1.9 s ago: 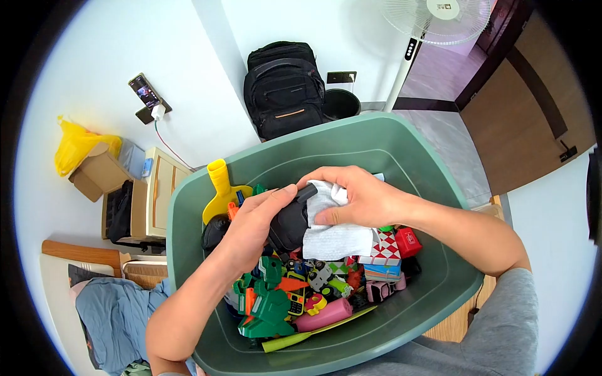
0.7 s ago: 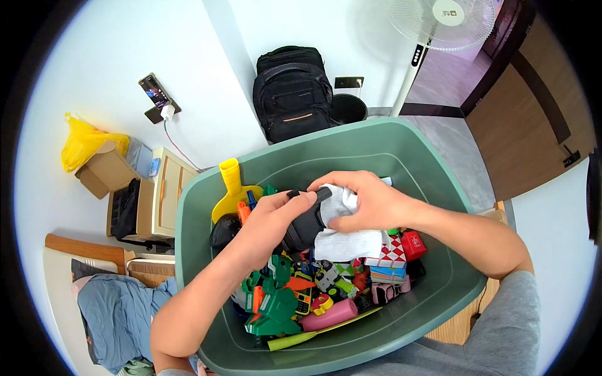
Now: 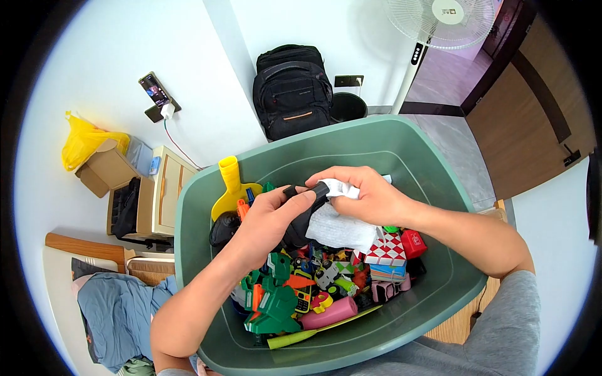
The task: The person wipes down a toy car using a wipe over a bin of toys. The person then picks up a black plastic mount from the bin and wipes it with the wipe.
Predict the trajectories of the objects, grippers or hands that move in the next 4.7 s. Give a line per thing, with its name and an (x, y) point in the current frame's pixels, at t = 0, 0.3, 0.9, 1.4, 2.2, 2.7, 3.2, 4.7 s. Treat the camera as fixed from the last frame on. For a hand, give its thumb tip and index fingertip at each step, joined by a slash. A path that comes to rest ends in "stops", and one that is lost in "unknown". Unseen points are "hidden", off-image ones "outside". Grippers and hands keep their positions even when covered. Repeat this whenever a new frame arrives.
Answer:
black plastic phone mount: (301, 212) (306, 214) (305, 219) (310, 221) (304, 195) (303, 195) (312, 199) (311, 202)
white wipe: (339, 222) (339, 237) (338, 234) (351, 230) (350, 207) (352, 207) (363, 207) (360, 234)
left hand: (309, 195)/(317, 197) (317, 205)/(322, 207) (315, 195)/(323, 206) (314, 193)/(322, 206) (311, 203)/(304, 184) (306, 192)/(301, 182) (316, 203)/(310, 187) (294, 170)/(307, 181)
right hand: (334, 202)/(311, 187) (326, 221)/(316, 196) (328, 211)/(318, 191) (343, 216)/(316, 195) (333, 185)/(327, 175) (336, 179)/(324, 174) (340, 175)/(329, 179) (324, 176)/(308, 205)

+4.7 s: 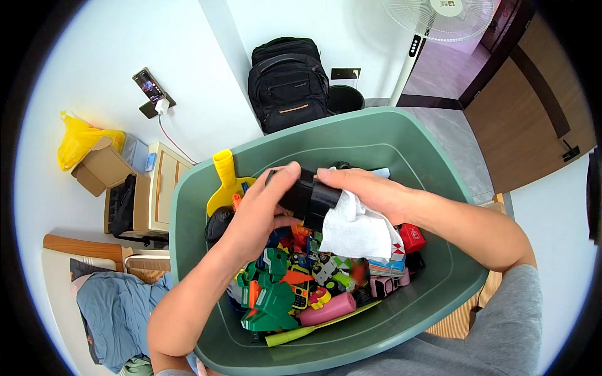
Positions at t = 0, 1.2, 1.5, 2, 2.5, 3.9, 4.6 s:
black plastic phone mount: (307, 196) (318, 198) (309, 186) (312, 186) (309, 195) (317, 233) (321, 218)
white wipe: (357, 228) (374, 225) (369, 214) (366, 200) (357, 207) (317, 202) (331, 192)
left hand: (288, 163)/(303, 175) (293, 167)/(312, 192) (276, 157)/(304, 183) (298, 160)/(301, 167) (322, 204)/(312, 189) (320, 218)/(321, 204) (320, 206)/(314, 195)
right hand: (320, 169)/(304, 199) (352, 219)/(315, 167) (349, 209)/(326, 166) (338, 177)/(329, 173) (328, 181)/(322, 174) (324, 209)/(302, 194) (338, 198)/(315, 183)

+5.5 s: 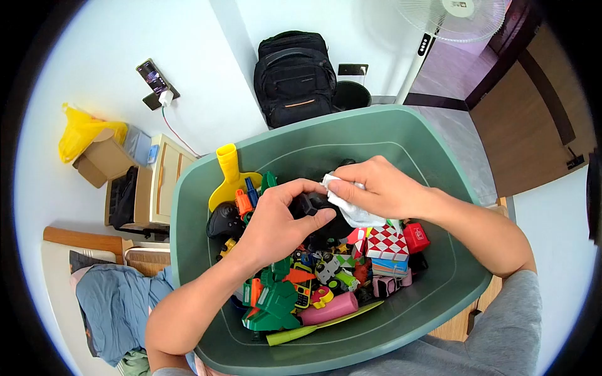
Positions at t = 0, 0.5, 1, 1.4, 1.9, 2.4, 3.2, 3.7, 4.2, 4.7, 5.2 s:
black plastic phone mount: (320, 211) (325, 208) (307, 207) (300, 202) (307, 192) (297, 183) (305, 189) (320, 191) (321, 188) (313, 178) (301, 168)
white wipe: (352, 205) (359, 176) (330, 193) (322, 186) (322, 172) (322, 204) (337, 193) (349, 171) (361, 189) (354, 185) (346, 186)
left hand: (333, 216)/(324, 198) (321, 192)/(314, 186) (306, 178)/(306, 177) (300, 172)/(300, 172) (288, 165)/(291, 165) (278, 162)/(287, 167) (295, 154)/(301, 165) (310, 168)/(305, 163) (304, 169)/(301, 155) (280, 151)/(291, 152) (269, 153)/(290, 157)
right hand: (332, 187)/(337, 191) (354, 141)/(354, 142) (338, 199)/(327, 186) (329, 201)/(314, 179) (344, 185)/(321, 164) (331, 220)/(320, 203) (334, 213)/(322, 191) (338, 194)/(332, 166) (340, 157)/(327, 160) (344, 150)/(325, 156) (341, 185)/(338, 167)

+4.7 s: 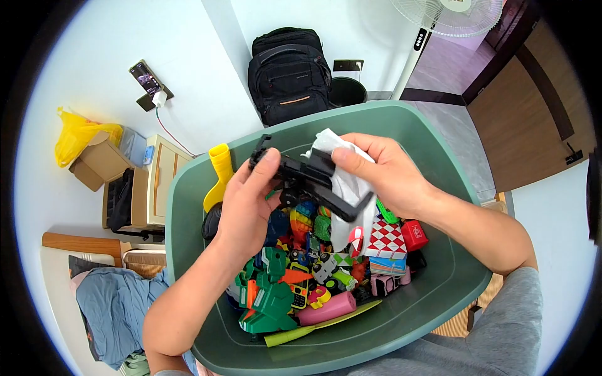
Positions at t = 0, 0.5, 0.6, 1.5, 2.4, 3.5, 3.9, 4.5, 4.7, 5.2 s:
black plastic phone mount: (306, 179) (293, 168) (295, 168) (302, 166) (304, 168) (270, 175) (288, 178) (290, 177) (289, 175) (295, 174)
white wipe: (348, 185) (340, 186) (332, 188) (334, 208) (321, 199) (320, 163) (321, 176) (334, 179) (338, 179) (357, 202)
left hand: (271, 151)/(283, 152) (260, 153)/(282, 157) (265, 153)/(283, 159) (280, 162)/(289, 159) (288, 167)/(276, 172) (298, 177)/(281, 171) (300, 184)/(284, 173) (301, 182)/(284, 173) (298, 180)/(281, 171) (298, 188)/(283, 162)
right hand: (337, 149)/(318, 155) (335, 185)/(331, 167) (335, 196)/(324, 179) (335, 176)/(332, 134) (330, 168)/(328, 131) (336, 221)/(320, 208) (329, 201)/(335, 187) (344, 189)/(347, 178) (345, 185)/(344, 177) (342, 194)/(344, 203)

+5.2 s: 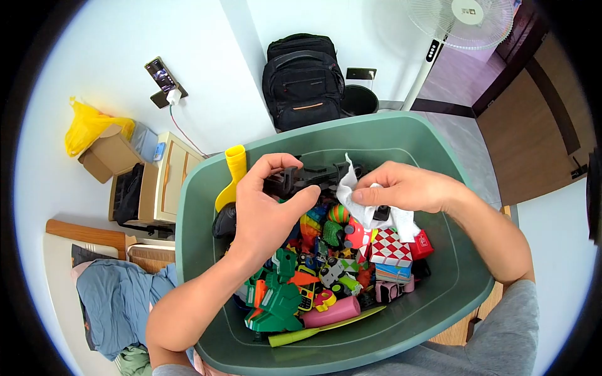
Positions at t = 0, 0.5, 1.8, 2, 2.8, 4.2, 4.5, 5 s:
black plastic phone mount: (310, 179) (309, 166) (280, 152) (281, 156) (317, 147) (318, 156) (323, 164) (322, 159)
white wipe: (369, 209) (376, 211) (350, 188) (352, 185) (398, 125) (357, 181) (362, 168) (395, 138)
left hand: (314, 192)/(300, 166) (304, 176)/(272, 130) (317, 185)/(322, 155) (315, 186)/(318, 155) (326, 192)/(327, 198) (324, 191)/(313, 192) (330, 205)/(316, 197) (322, 197)/(309, 192)
right hand: (355, 200)/(356, 209) (369, 204)/(343, 199) (346, 187)/(328, 180) (347, 182)/(329, 176) (391, 131)/(380, 122) (359, 194)/(354, 178) (365, 183)/(367, 173) (398, 128)/(391, 103)

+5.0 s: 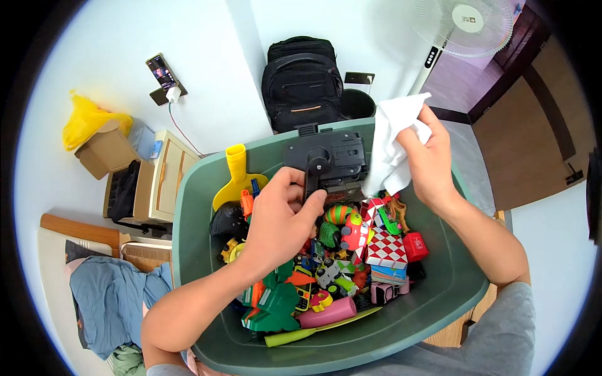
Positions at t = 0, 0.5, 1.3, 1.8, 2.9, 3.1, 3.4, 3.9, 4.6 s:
black plastic phone mount: (324, 160) (332, 158) (322, 182) (319, 180) (322, 188) (324, 190) (325, 177) (345, 195) (318, 173)
white wipe: (395, 141) (382, 189) (377, 207) (376, 214) (385, 186) (387, 187) (373, 148) (390, 141) (379, 185)
left hand: (322, 197)/(310, 192) (325, 197)/(313, 187) (309, 163)/(316, 180) (295, 146)/(320, 170) (305, 172)/(314, 178) (309, 174)/(318, 177) (310, 179)/(316, 172) (334, 225)/(358, 202) (291, 164)/(312, 165)
right hand: (398, 131)/(392, 107) (368, 166)/(348, 138) (358, 186)/(343, 157) (362, 196)/(341, 149) (360, 196)/(347, 160) (362, 196)/(349, 160) (359, 192)/(354, 137) (391, 153)/(373, 137) (362, 178)/(354, 143)

